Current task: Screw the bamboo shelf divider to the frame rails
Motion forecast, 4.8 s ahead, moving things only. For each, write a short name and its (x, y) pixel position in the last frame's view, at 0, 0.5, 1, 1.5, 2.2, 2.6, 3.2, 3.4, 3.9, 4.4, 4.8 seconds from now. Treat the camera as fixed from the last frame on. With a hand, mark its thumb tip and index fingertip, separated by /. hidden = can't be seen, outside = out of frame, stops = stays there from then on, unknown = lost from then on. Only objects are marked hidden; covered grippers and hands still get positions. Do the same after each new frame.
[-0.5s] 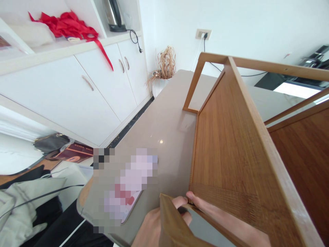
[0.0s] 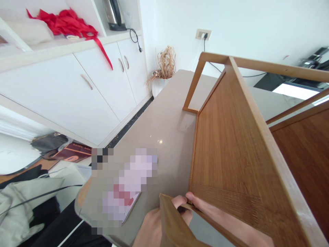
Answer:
small metal hex key: hidden hidden hidden hidden hidden outside (195, 236) (194, 230) (191, 220) (190, 217) (189, 218)
left hand: (176, 216)/(194, 213) (181, 215)/(187, 209) (185, 212)/(185, 198) (182, 210)/(187, 202) (182, 216)/(193, 206) (187, 217)/(194, 207) (187, 218)/(194, 206) (185, 215)/(192, 204) (184, 215)/(193, 204) (184, 215)/(194, 205) (182, 213)/(194, 205)

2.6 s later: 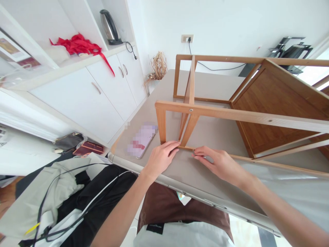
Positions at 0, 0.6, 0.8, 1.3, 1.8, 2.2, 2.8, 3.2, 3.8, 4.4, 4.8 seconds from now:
small metal hex key: (194, 155) (182, 157) (182, 154) (180, 151) stops
right hand: (199, 159)/(195, 156) (187, 160)/(184, 161) (186, 158)/(182, 158) (185, 156)/(181, 157) (184, 155)/(180, 156) (183, 154)/(180, 155) (184, 154)/(183, 157) stops

